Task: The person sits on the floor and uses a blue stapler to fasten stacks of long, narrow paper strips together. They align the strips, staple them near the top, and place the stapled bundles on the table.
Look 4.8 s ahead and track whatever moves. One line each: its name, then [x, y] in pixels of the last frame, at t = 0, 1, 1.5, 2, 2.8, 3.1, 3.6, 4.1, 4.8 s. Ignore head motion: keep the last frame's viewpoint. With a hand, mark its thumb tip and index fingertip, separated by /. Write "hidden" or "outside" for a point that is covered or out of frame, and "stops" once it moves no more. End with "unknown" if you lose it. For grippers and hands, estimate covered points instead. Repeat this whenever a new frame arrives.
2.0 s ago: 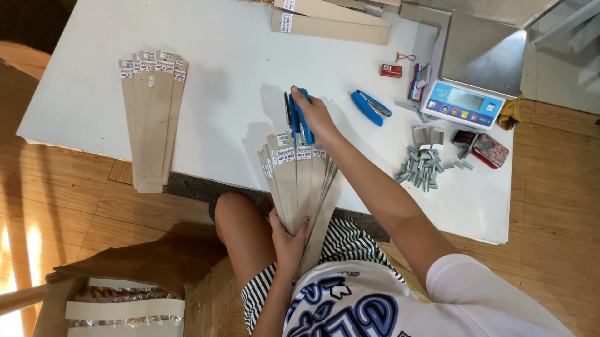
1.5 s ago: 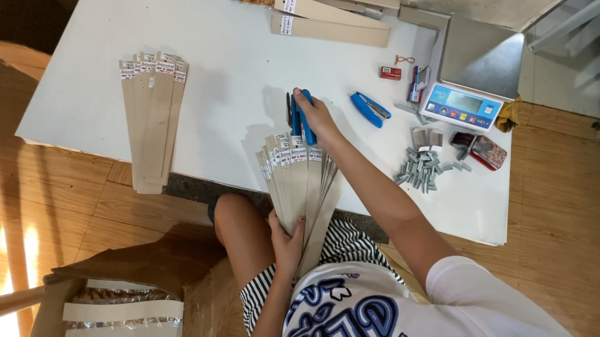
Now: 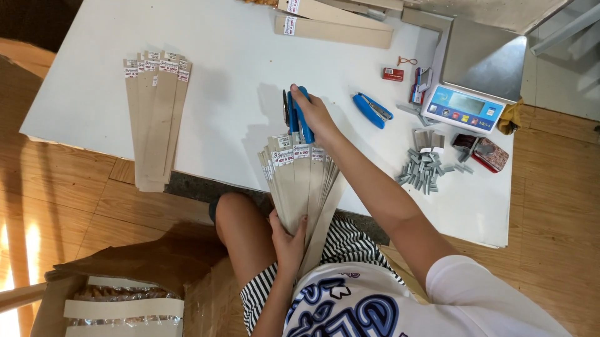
left hand: [302, 213]/[283, 203] [294, 215]/[285, 205] [304, 215]/[283, 206] [301, 216]/[279, 207] [298, 215]/[282, 206] [301, 214]/[283, 206] [299, 215]/[281, 208] [290, 217]/[282, 211] [303, 216]/[283, 212]

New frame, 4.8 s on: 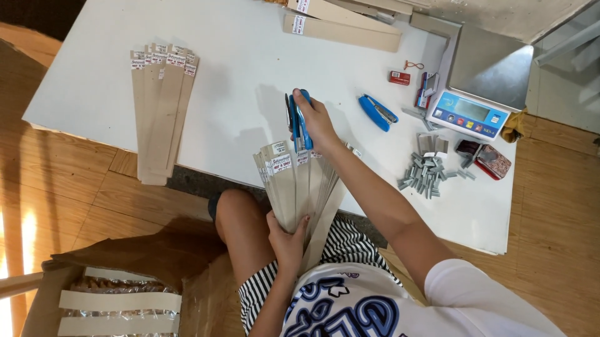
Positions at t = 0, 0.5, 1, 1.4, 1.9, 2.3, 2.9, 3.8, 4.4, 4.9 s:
blue stapler: [300, 119] [298, 120] [300, 119] [294, 121] [293, 122] [294, 121] [291, 123] stops
left hand: [305, 215]/[285, 211] [296, 214]/[283, 210] stops
right hand: [292, 90]/[291, 109] [290, 91]/[289, 108] [293, 90]/[294, 110] [286, 92]/[284, 112] [282, 95]/[282, 111] [286, 92]/[287, 114] [283, 92]/[283, 107] [283, 90]/[284, 112] [279, 89]/[280, 111] [280, 93]/[276, 110]

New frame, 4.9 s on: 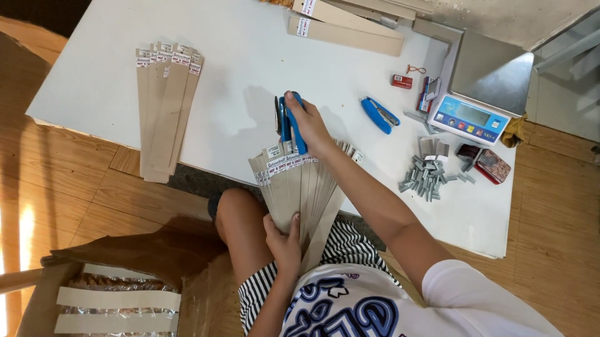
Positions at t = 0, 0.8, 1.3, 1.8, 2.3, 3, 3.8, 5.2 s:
blue stapler: [291, 123] [288, 124] [288, 123] [289, 126] [281, 131] [280, 132] [280, 127] [271, 132]
left hand: [295, 214]/[283, 214] [293, 216]/[284, 212] [291, 215]/[283, 212] [286, 217]/[285, 212] [295, 215]/[281, 214] [288, 215]/[283, 215] [282, 217]/[287, 219] [284, 217]/[290, 216]
right hand: [285, 93]/[280, 111] [278, 91]/[278, 112] [275, 99]/[276, 116] [279, 99]/[284, 119] [272, 103]/[272, 123] [269, 103]/[272, 122] [272, 97]/[275, 119] [259, 107]/[265, 125]

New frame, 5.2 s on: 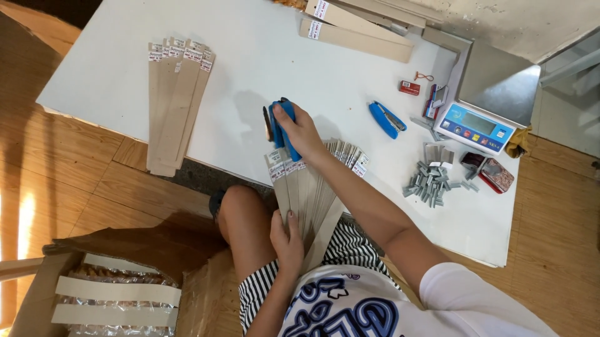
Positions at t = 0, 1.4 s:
blue stapler: [282, 128] [379, 162]
fanned bunch of labeled cardboard strips: [306, 194] [181, 106]
left hand: [288, 214]/[295, 214] [203, 147]/[161, 128]
right hand: [273, 103]/[277, 122] [371, 159]/[386, 140]

